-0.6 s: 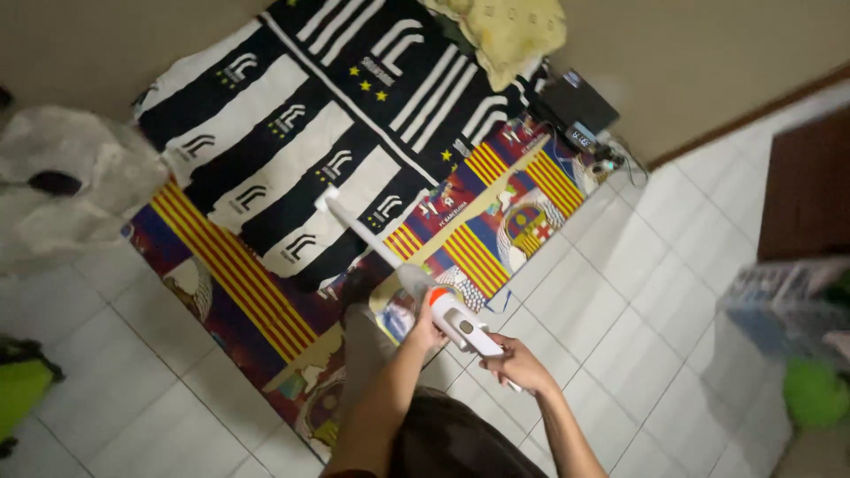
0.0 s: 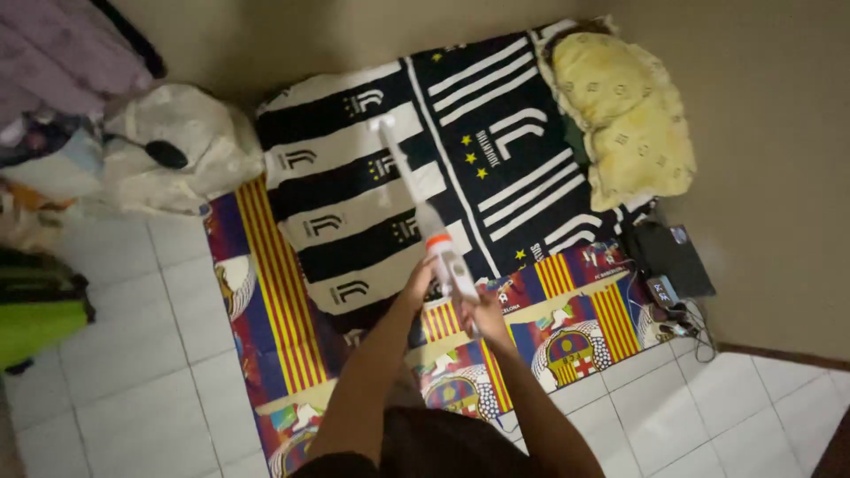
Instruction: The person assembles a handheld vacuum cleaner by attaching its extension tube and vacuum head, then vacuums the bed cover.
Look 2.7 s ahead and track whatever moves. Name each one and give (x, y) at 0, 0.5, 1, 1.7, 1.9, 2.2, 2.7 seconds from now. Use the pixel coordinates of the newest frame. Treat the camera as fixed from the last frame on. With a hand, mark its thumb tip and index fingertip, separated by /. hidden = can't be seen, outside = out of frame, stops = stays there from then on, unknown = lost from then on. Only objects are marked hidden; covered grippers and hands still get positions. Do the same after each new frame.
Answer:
white handheld vacuum cleaner: (433, 230) (442, 205) (493, 302) (576, 329) (587, 275) (588, 212) (607, 132)
left hand: (439, 253)/(443, 252) (455, 236)/(459, 241) (519, 286)/(522, 291) (578, 324)/(581, 325) (579, 296)/(584, 297) (588, 258)/(594, 267) (603, 198)/(608, 207)
right hand: (463, 304)/(463, 289) (472, 268)/(470, 265) (547, 377)/(549, 349) (612, 421)/(613, 395) (617, 365)/(615, 342) (613, 280)/(614, 264) (631, 188)/(631, 177)

